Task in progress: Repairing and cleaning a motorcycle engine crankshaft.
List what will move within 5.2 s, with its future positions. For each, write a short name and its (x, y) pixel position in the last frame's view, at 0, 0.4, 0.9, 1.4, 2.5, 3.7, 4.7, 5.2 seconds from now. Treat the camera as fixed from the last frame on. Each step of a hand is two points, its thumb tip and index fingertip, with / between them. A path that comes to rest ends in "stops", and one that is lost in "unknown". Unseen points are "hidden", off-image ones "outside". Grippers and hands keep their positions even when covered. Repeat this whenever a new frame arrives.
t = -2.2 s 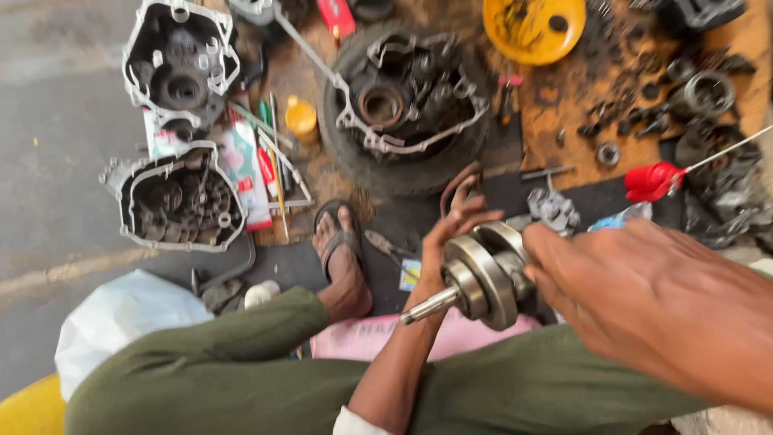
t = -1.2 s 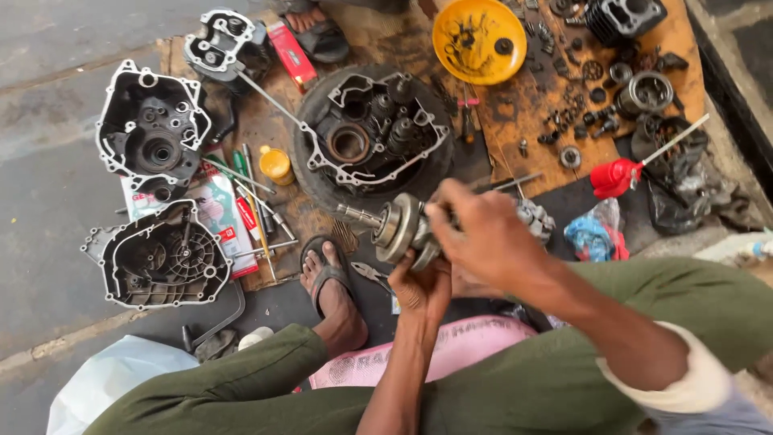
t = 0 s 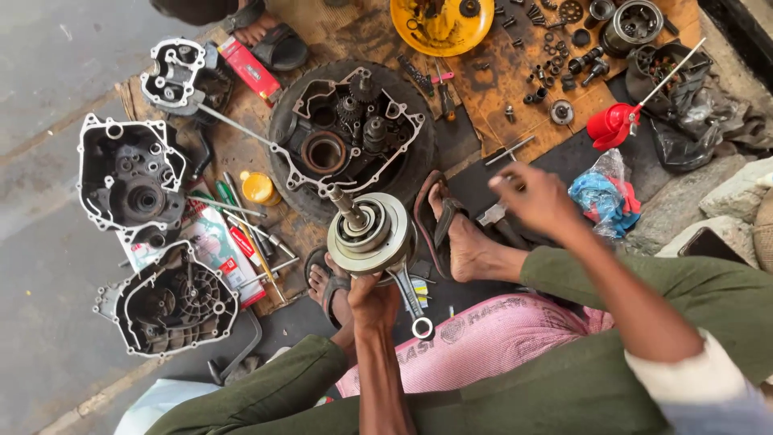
steel crankshaft with connecting rod: (370, 236) (372, 233) (395, 275) (402, 262) (441, 297) (422, 295) (430, 316) (389, 304)
grey cleaning rag: (504, 198) (508, 195) (521, 188) (518, 237) (520, 283) (546, 396) (523, 383) (501, 411)
left hand: (373, 272)/(371, 238) (373, 271)/(374, 233) (379, 319)/(386, 255) (375, 344)/(388, 272) (448, 334)/(427, 279) (410, 361)/(421, 289) (407, 382)/(420, 292) (369, 362)/(384, 284)
right hand: (493, 188)/(500, 180) (521, 195)/(524, 185) (531, 159)/(520, 171) (540, 237)/(514, 221) (469, 352)/(463, 315) (526, 420)/(508, 367) (499, 388)/(491, 338) (497, 422)/(491, 398)

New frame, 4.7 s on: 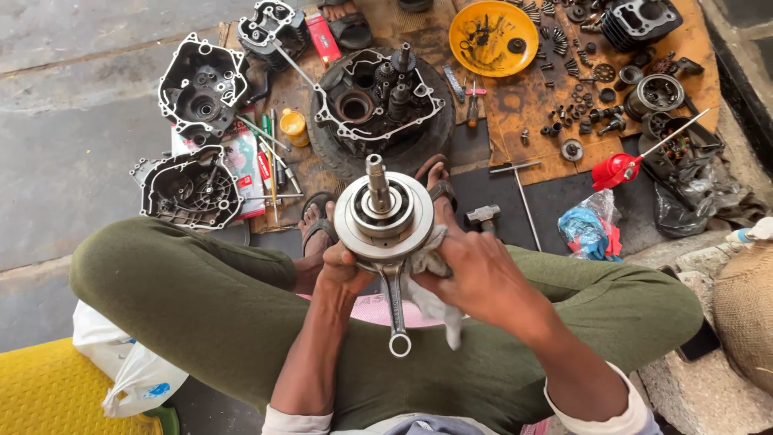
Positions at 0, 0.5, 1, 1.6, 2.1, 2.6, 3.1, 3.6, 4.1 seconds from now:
steel crankshaft with connecting rod: (384, 220) (356, 196) (377, 197) (365, 186) (368, 185) (365, 184) (375, 189) (384, 191) (368, 201)
grey cleaning rag: (432, 272) (406, 287) (357, 253) (365, 243) (375, 238) (374, 233) (375, 233) (411, 278) (446, 242)
left hand: (345, 256)/(385, 206) (322, 225)/(359, 188) (330, 216)/(364, 193) (335, 214)/(361, 193) (341, 214)/(363, 202) (334, 213)/(369, 198) (344, 212)/(370, 196) (349, 214)/(369, 190) (308, 210)/(374, 187)
right hand: (413, 276)/(421, 236) (402, 308)/(405, 289) (344, 275)/(359, 265) (362, 264)/(370, 257) (363, 262)/(377, 263) (372, 266)/(375, 258) (360, 268)/(379, 269) (425, 277)/(427, 264) (418, 282)/(422, 264)

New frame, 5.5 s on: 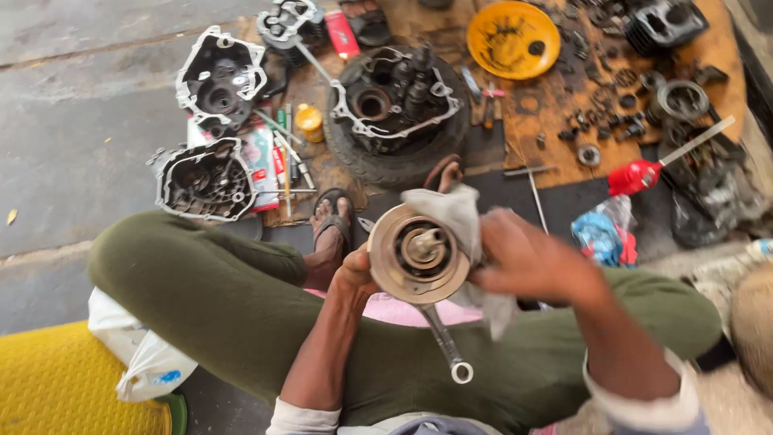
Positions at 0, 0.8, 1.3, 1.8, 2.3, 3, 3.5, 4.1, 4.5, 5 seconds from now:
steel crankshaft with connecting rod: (418, 254) (388, 247) (424, 227) (420, 232) (463, 288) (452, 282) (381, 166) (355, 161) (328, 166) (328, 169)
grey cleaning rag: (461, 224) (438, 220) (456, 259) (437, 276) (445, 221) (396, 222) (410, 145) (378, 165) (352, 155) (358, 148)
left hand: (360, 259)/(412, 227) (332, 248)/(396, 224) (384, 248)/(410, 201) (374, 254)/(411, 201) (405, 278)/(462, 256) (387, 279)/(427, 252) (328, 170)/(369, 155) (322, 172)/(332, 152) (296, 183)/(331, 162) (289, 185)/(321, 162)
right hand: (463, 266)/(463, 242) (453, 267)/(466, 250) (420, 311)/(439, 291) (419, 317)/(440, 314) (480, 253)/(442, 210) (436, 185)/(385, 215) (424, 140)/(401, 144) (384, 135)/(379, 134) (354, 125)/(335, 136) (344, 176)/(345, 130)

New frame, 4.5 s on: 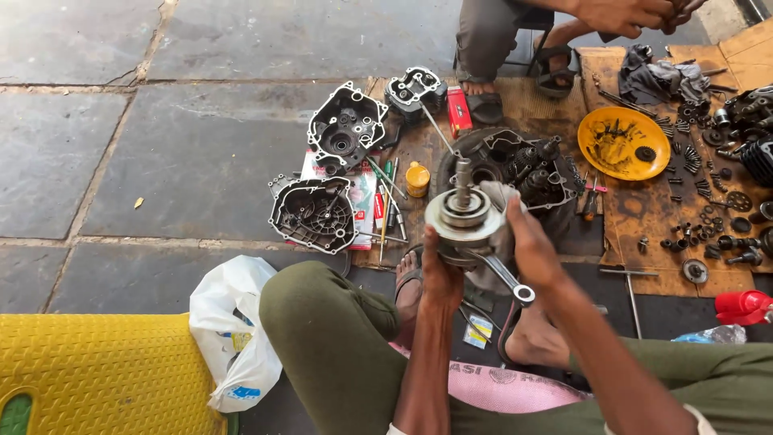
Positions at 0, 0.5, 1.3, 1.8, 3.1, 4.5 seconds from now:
steel crankshaft with connecting rod: (465, 225) (460, 226) (445, 229) (447, 234) (516, 271) (642, 267)
grey cleaning rag: (501, 224) (512, 220) (512, 269) (492, 260) (471, 270) (576, 266)
left hand: (426, 232)/(456, 217) (423, 234)/(451, 216) (399, 237)/(442, 216) (399, 238)/(435, 218) (461, 245)/(442, 231) (438, 251)/(482, 219)
right hand: (517, 200)/(482, 200) (495, 244)/(500, 199) (503, 301)/(507, 266) (473, 276)/(485, 248) (559, 269)/(515, 246) (600, 294)/(573, 293)

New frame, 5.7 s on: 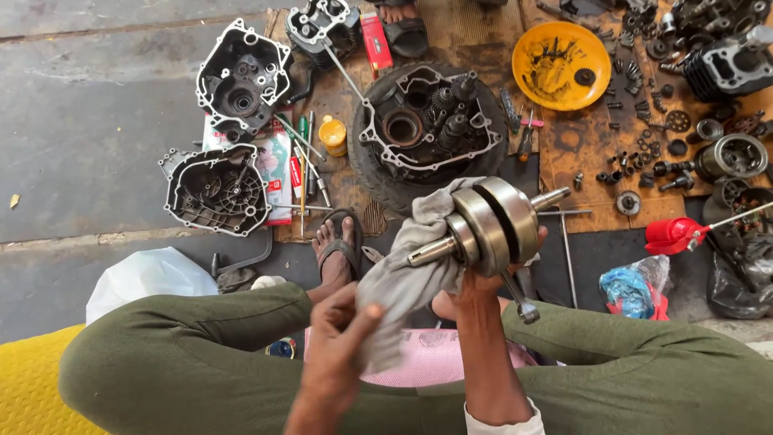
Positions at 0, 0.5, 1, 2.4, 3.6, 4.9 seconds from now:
steel crankshaft with connecting rod: (493, 226) (486, 235) (468, 232) (470, 245) (502, 222) (507, 249)
grey cleaning rag: (411, 266) (439, 239) (429, 255) (415, 214) (422, 246) (458, 231)
left hand: (386, 311)/(393, 300) (456, 283)/(447, 239) (448, 297)/(443, 274) (432, 231)/(426, 227) (392, 275)/(390, 257) (492, 300)/(482, 277)
right hand: (543, 245)/(495, 221) (518, 247)/(485, 227) (531, 241)/(505, 223) (518, 238)/(492, 222) (561, 246)/(543, 232) (557, 248)/(537, 238)

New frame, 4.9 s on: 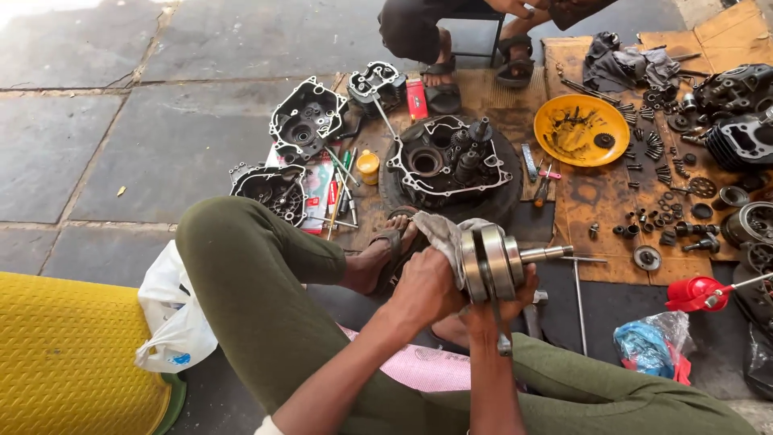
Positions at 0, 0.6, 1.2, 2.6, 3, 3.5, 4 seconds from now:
steel crankshaft with connecting rod: (489, 263) (491, 270) (489, 273) (522, 267) (483, 265) (447, 273) (424, 265)
grey cleaning rag: (444, 237) (445, 249) (439, 294) (471, 289) (494, 230) (488, 246) (495, 324)
left hand: (464, 290)/(458, 271) (461, 297)/(445, 274) (438, 318)/(440, 310) (492, 364)/(449, 292) (509, 306)/(459, 242) (418, 263)/(451, 254) (391, 260)/(424, 250)
right hand: (533, 267)/(514, 254) (534, 268)/(510, 254) (543, 258)/(515, 258) (542, 261)/(514, 253) (533, 264)/(507, 249) (485, 264)/(481, 243) (530, 329)/(517, 323)

